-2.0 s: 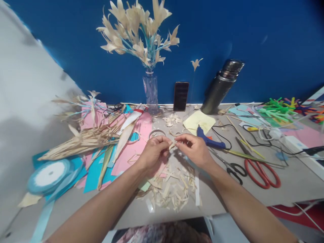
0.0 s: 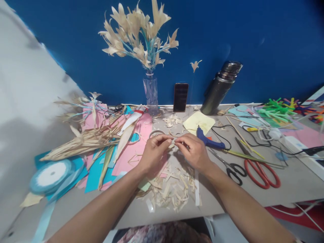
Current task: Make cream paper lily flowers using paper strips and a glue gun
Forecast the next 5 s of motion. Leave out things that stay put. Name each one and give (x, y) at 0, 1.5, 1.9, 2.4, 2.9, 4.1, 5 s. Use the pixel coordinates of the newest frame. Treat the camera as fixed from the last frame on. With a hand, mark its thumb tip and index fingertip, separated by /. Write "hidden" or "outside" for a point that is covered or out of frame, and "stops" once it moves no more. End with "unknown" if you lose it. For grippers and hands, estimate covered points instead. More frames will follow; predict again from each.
left hand: (173, 141)/(174, 141) (175, 144)/(175, 146) (175, 144)/(175, 146) (175, 144)/(174, 144) (176, 144)/(173, 143) (179, 150)/(176, 149) (173, 143)/(174, 146)

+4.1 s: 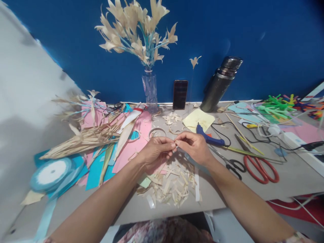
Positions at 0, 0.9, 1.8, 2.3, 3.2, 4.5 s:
left hand: (179, 147)/(176, 146) (172, 140)/(174, 143) (179, 140)/(180, 135) (174, 137)/(175, 137) (174, 138)/(169, 144) (176, 139)/(177, 135)

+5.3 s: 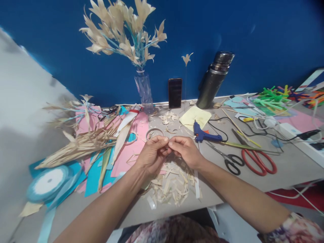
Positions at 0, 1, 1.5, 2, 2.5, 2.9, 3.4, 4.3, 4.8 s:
small cream paper flower piece: (169, 142) (171, 143) (172, 143) (173, 144) (167, 135) (165, 135) (167, 138) (161, 137) (163, 137)
left hand: (171, 139)/(165, 144) (176, 143)/(169, 148) (174, 141)/(170, 142) (172, 143)/(173, 148) (169, 137)/(166, 142) (169, 137)/(166, 143) (170, 137)/(167, 144) (164, 138)/(163, 142) (164, 138)/(163, 142)
right hand: (167, 142)/(168, 150) (170, 147)/(172, 151) (173, 142)/(174, 145) (175, 141)/(176, 144) (168, 137)/(169, 137) (166, 136)/(166, 137) (168, 134)/(169, 138) (219, 176)/(215, 182) (219, 174)/(217, 182)

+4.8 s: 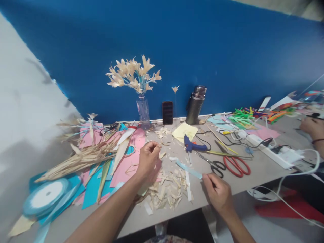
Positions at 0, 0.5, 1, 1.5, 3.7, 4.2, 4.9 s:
blue hot glue gun: (192, 146) (192, 146) (192, 146) (190, 146) (207, 124) (199, 130) (208, 127)
small cream paper flower piece: (159, 146) (158, 144) (154, 139) (147, 142) (175, 128) (192, 136) (181, 139)
left hand: (160, 147)/(159, 150) (158, 144)/(157, 148) (157, 140)/(148, 144) (149, 141)/(146, 147) (176, 125)/(174, 129) (191, 136)/(192, 138) (183, 139)/(182, 144)
right hand: (205, 175)/(205, 184) (204, 176)/(209, 190) (206, 175)/(215, 192) (192, 149)/(192, 150) (205, 127)/(203, 130) (199, 134)/(198, 132) (204, 133)/(200, 133)

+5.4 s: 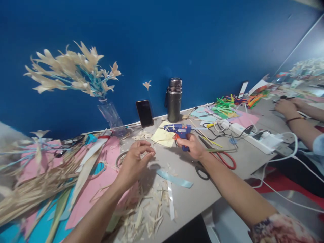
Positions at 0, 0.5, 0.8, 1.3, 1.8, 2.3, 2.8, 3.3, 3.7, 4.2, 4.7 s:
blue hot glue gun: (181, 131) (178, 140) (172, 153) (173, 146) (174, 140) (174, 139) (175, 139) (180, 132) (178, 135) (180, 132) (178, 133)
small cream paper flower piece: (153, 152) (142, 152) (146, 152) (143, 153) (127, 142) (139, 137) (144, 136) (167, 149) stops
left hand: (154, 151)/(155, 155) (143, 152)/(141, 156) (147, 153)/(146, 155) (145, 155)/(145, 158) (129, 141)/(128, 144) (139, 141)/(139, 141) (146, 136)/(145, 138) (168, 150)/(168, 152) (170, 153)/(169, 156) (166, 152)/(169, 155) (166, 158)/(169, 155)
right hand: (177, 140)/(174, 139) (173, 150)/(172, 147) (167, 161)/(170, 161) unknown

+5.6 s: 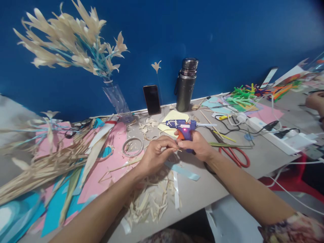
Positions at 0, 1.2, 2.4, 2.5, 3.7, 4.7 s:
blue hot glue gun: (182, 126) (185, 126) (178, 137) stops
small cream paper flower piece: (177, 151) (178, 149) (154, 131) stops
left hand: (177, 148)/(180, 152) (180, 150)/(178, 153) (153, 128)/(153, 131) stops
right hand: (178, 143)/(176, 135) (179, 141)/(178, 133) (176, 145)/(174, 147) (177, 145)/(175, 150) (177, 146)/(179, 153) (177, 145)/(182, 154)

